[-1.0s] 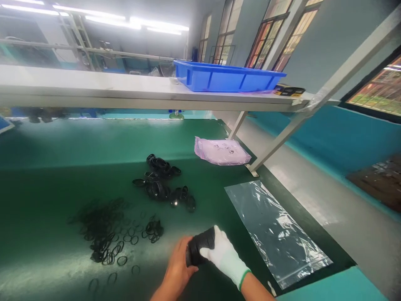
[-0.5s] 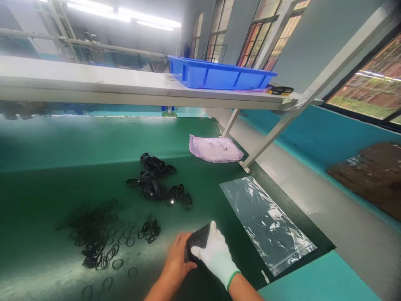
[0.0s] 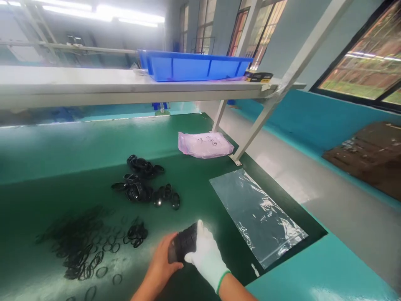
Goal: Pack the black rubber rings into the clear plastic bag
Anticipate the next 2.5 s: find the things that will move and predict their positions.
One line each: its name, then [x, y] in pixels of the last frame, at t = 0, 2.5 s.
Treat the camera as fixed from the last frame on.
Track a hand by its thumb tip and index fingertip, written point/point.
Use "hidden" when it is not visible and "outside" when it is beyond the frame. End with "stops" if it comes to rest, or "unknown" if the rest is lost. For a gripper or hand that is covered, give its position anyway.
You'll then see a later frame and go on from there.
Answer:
stack of black rubber rings: [184, 242] [347, 280]
left hand: [176, 264]/[177, 233] [275, 246]/[277, 251]
right hand: [191, 258]/[201, 221] [368, 281]/[314, 247]

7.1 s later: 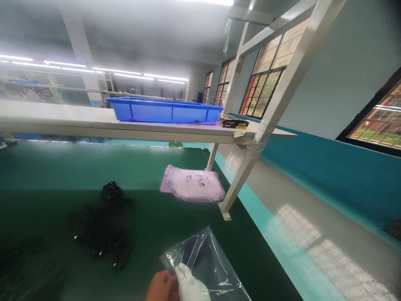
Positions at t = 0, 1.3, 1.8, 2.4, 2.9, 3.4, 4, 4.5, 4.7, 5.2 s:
stack of black rubber rings: hidden hidden hidden [200, 254] [205, 243] [209, 240] stops
clear plastic bag: [206, 269] [208, 271] [213, 270] [218, 269] [211, 267] [213, 267] [212, 264] [214, 265] [217, 270] [216, 271]

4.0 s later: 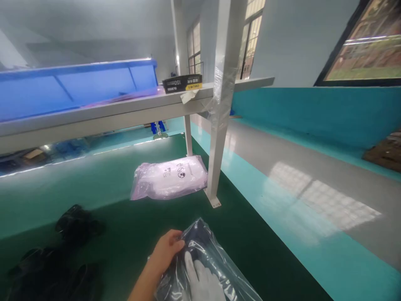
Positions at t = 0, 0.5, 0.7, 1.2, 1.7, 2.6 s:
clear plastic bag: [204, 268] [205, 268] [208, 274] [205, 280] [200, 279] [199, 271]
left hand: [185, 239]/[183, 235] [183, 235]/[179, 232] [167, 260]/[163, 259] [161, 272]/[164, 265] [149, 251]/[149, 256] [178, 235]/[184, 225]
right hand: [193, 285]/[186, 253] [192, 289]/[189, 253] [197, 284]/[195, 257] [198, 286]/[192, 254] [193, 279]/[192, 255] [191, 282]/[189, 250]

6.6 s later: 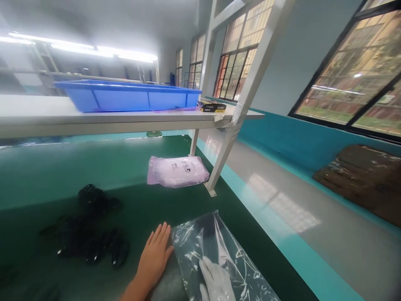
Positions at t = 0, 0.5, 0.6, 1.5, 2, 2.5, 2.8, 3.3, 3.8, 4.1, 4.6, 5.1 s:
clear plastic bag: [218, 262] [211, 268] stops
stack of black rubber rings: hidden [106, 243] [121, 272] [126, 293] outside outside outside outside outside outside outside outside
left hand: [170, 245]/[171, 228] [116, 263]/[120, 260] [113, 271]/[122, 272] outside/[105, 279] outside/[103, 281] outside/[111, 288] [80, 282]/[94, 263] [86, 296]/[93, 280] outside/[100, 288] outside/[96, 289] outside/[98, 290] [105, 255]/[107, 245]

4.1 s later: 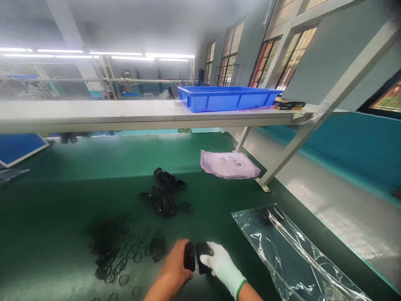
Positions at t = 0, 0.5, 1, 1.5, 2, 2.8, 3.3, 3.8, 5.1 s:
stack of black rubber rings: [204, 258] [199, 257] [199, 257] [197, 258] [195, 258] [195, 260] [195, 254] [196, 259] [190, 260]
left hand: [188, 276]/[189, 241] [193, 277]/[191, 243] [192, 220]/[190, 214] [187, 248]/[187, 254] [184, 282]/[188, 242] [174, 248]/[179, 226] [157, 215]/[160, 210] [178, 292]/[178, 267] [180, 286]/[181, 248]
right hand: [204, 258]/[203, 244] [200, 261]/[202, 251] [199, 262]/[202, 252] [199, 261]/[202, 251] [195, 265]/[205, 246] [194, 265]/[210, 240] [194, 264]/[210, 241] [193, 263]/[209, 240] [189, 268]/[210, 239]

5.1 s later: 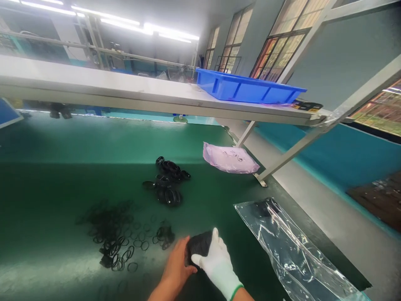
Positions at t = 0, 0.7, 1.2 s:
left hand: [191, 272]/[189, 237] [190, 270]/[192, 236] [184, 267]/[191, 238]
right hand: [200, 256]/[217, 229] [200, 247]/[216, 231] [193, 259]/[216, 234]

